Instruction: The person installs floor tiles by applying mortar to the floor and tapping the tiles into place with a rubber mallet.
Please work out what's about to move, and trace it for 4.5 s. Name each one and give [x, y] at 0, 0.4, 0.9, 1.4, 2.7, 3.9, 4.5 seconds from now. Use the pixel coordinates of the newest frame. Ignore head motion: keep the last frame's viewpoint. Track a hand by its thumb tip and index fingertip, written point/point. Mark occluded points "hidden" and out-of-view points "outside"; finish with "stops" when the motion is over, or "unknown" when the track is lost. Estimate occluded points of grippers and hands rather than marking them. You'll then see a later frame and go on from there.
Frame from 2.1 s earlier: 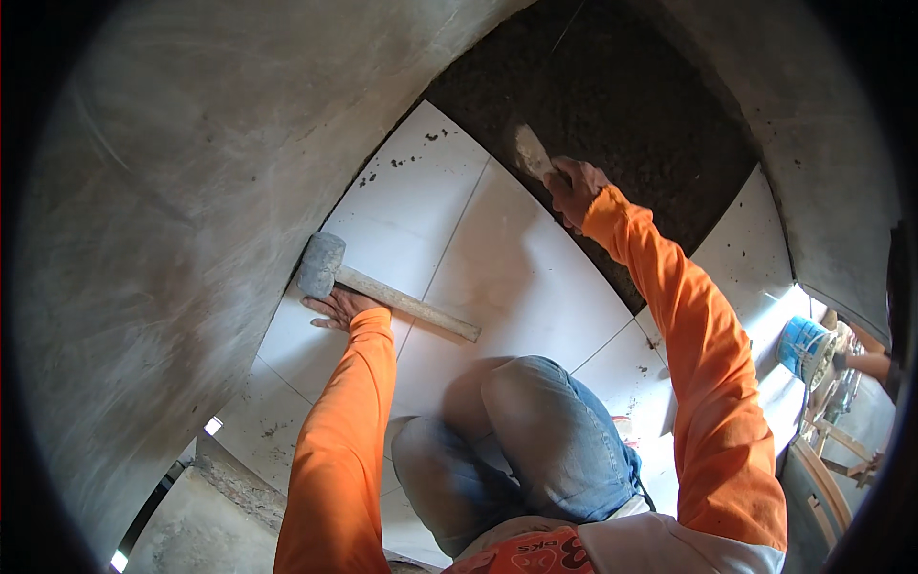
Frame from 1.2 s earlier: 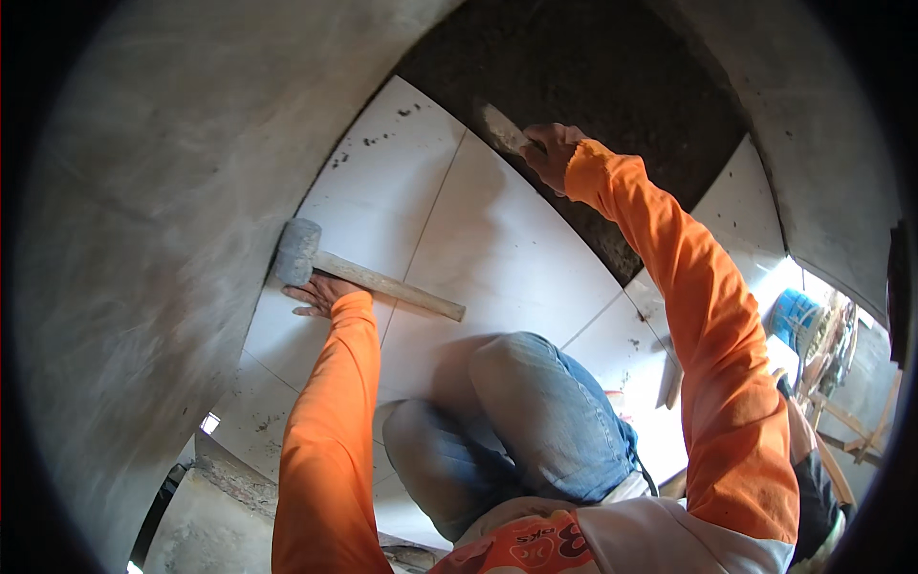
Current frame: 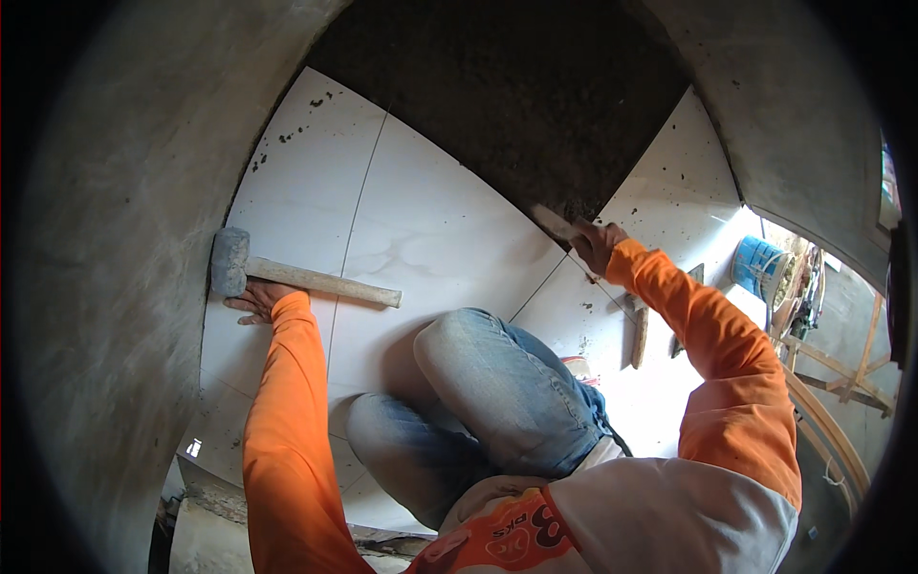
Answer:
rubber mallet with wooden handle: [275, 273] [275, 273] [275, 273] [275, 273] [293, 263] [309, 198] [341, 206]
metal trowel: [561, 227] [559, 228] [563, 213] [574, 232] [605, 289] stops
left hand: [264, 268]/[235, 276] [260, 265]/[231, 274] [253, 270]/[228, 278] [258, 265]/[228, 277] [307, 244]/[260, 236] [273, 233]/[232, 234] [272, 235]/[230, 237]
right hand: [569, 239]/[568, 228] [567, 240]/[569, 233] [573, 243]/[574, 232] [582, 252]/[581, 240] [347, 288]/[358, 270] [376, 226]/[380, 220] [393, 222]/[407, 220]

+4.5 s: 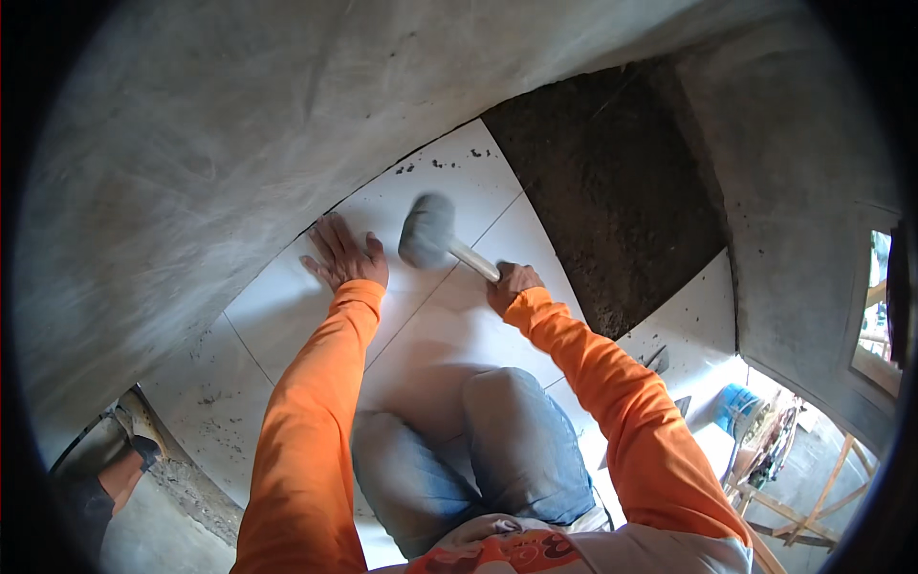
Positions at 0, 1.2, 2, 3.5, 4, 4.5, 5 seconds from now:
rubber mallet with wooden handle: [446, 243] [440, 300] [440, 300] [571, 221] [623, 203] [620, 202] [617, 185]
metal trowel: [657, 362] [579, 206] [577, 189] [649, 315] stops
left hand: [368, 234]/[329, 213] [363, 235]/[330, 214] [363, 236]/[330, 214] [370, 245]/[335, 221] [296, 291]/[257, 302] [288, 351]/[251, 347] [298, 364]/[264, 353]
right hand: [487, 276]/[495, 279] [603, 241]/[595, 218] [605, 211]/[589, 198] [521, 268]/[533, 280] [533, 275]/[542, 299] [539, 286]/[543, 303] [549, 268]/[550, 280]

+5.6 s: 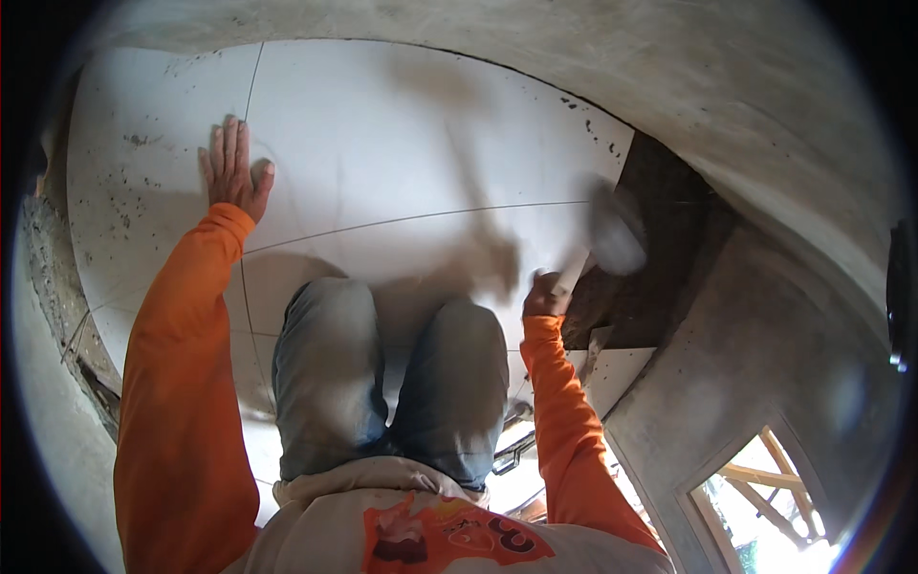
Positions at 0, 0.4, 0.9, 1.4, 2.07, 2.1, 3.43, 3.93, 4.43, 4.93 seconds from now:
rubber mallet with wooden handle: [598, 244] [662, 288] [636, 268] [660, 279] [597, 260] [627, 267] [660, 234] [598, 273] [650, 369] [664, 287]
right hand: [543, 271]/[542, 277] [548, 280]/[542, 293] [532, 278]/[530, 295] [543, 281]/[540, 289] [536, 292]/[537, 296] [540, 292]/[541, 296] [612, 282]/[603, 307] [581, 342]/[571, 369] [568, 349]/[557, 359] [557, 306]/[553, 323]

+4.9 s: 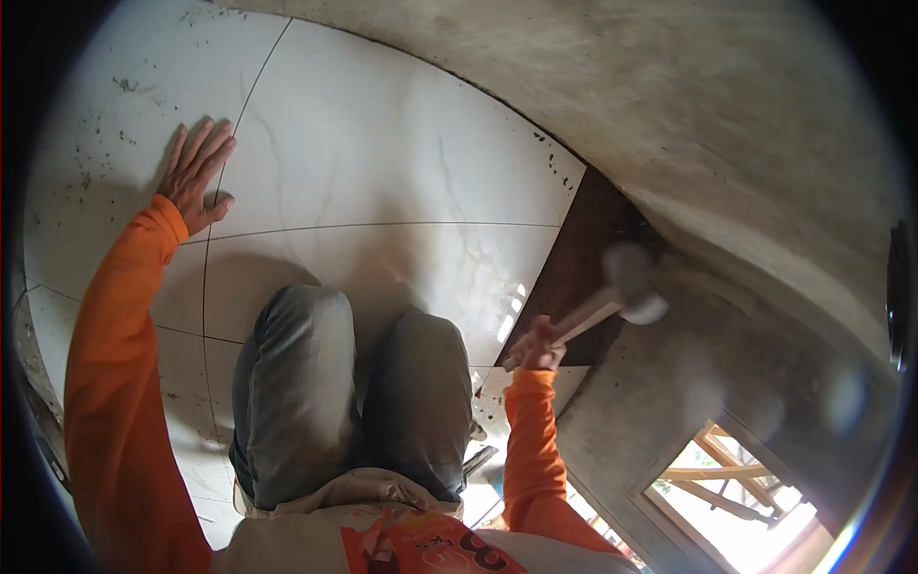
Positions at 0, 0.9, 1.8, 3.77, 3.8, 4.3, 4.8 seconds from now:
rubber mallet with wooden handle: [614, 297] [552, 306] [558, 286] [572, 321] [569, 325] [573, 324] [522, 325]
left hand: [220, 195]/[233, 138] [210, 223]/[226, 153] [241, 316]/[217, 281] [467, 377]/[460, 375] [470, 349]/[465, 345] [516, 179]/[530, 146] [515, 178]/[531, 143]
right hand: [517, 319]/[512, 335] [501, 328]/[495, 341] [501, 326]/[497, 334] [521, 346]/[521, 350] [518, 345]/[517, 351] [504, 338]/[499, 346] [473, 343]/[473, 353]

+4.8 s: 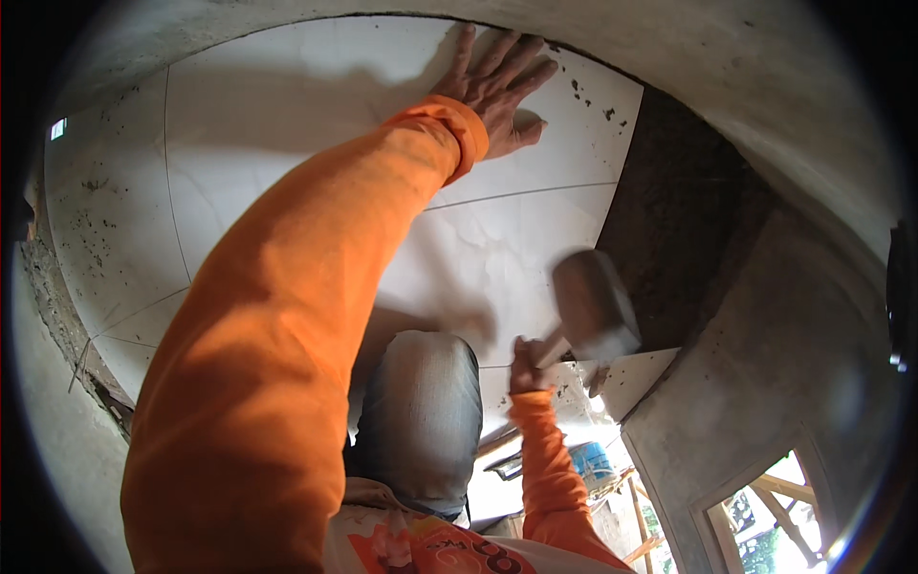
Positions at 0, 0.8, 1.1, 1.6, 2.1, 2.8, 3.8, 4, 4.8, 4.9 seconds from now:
rubber mallet with wooden handle: [579, 319] [597, 353] [629, 316] [659, 245] [618, 219] [470, 169] [450, 130] [451, 163] [433, 267] [438, 266]
left hand: [536, 120]/[549, 63] [525, 114]/[533, 60] [498, 105]/[489, 40] [449, 85]/[439, 32] unknown
right hand: [514, 343]/[514, 354] [516, 336]/[521, 346] [538, 305]/[537, 307] [545, 258]/[542, 275] [530, 267]/[531, 277] [473, 264]/[475, 269] [448, 270]/[448, 266] [400, 291]/[398, 281] [397, 365]/[391, 364] [398, 362]/[393, 362]

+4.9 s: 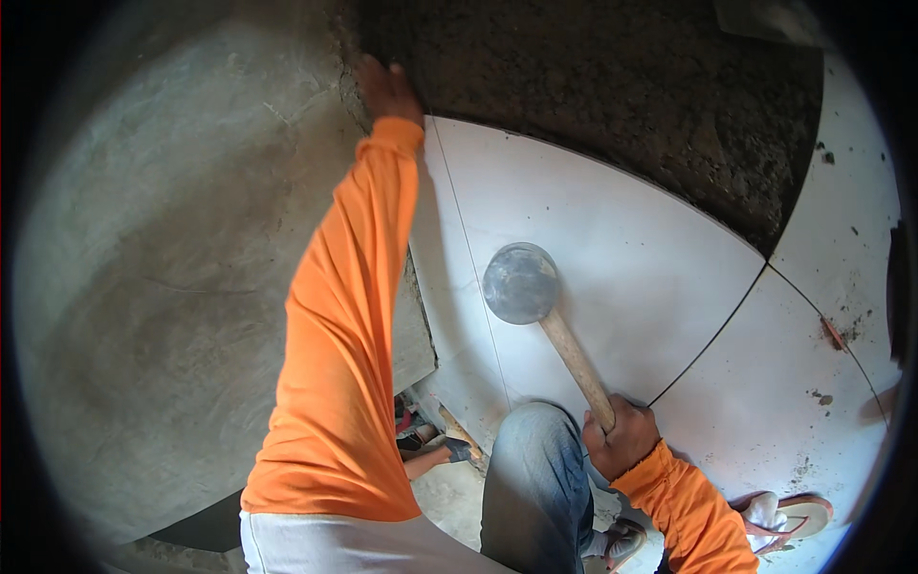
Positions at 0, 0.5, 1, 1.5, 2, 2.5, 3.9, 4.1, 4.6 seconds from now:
rubber mallet with wooden handle: [542, 310] [536, 305] [542, 299] [548, 294] [601, 327] [657, 434] hidden hidden hidden
left hand: [393, 67]/[367, 58] [407, 177]/[400, 174] [457, 231]/[448, 231] [440, 272]/[426, 266] [463, 294]/[434, 276] [459, 324]/[438, 299] [517, 437]/[503, 428] [510, 434]/[498, 425] [500, 428]/[492, 422]
right hand: [590, 417]/[604, 419] [587, 417]/[602, 421] [588, 418]/[601, 419] [588, 417]/[600, 414] [587, 407]/[602, 422] [633, 438]/[645, 444] [673, 551]/[685, 549] [688, 558]/[698, 555] [701, 569]/[705, 562]

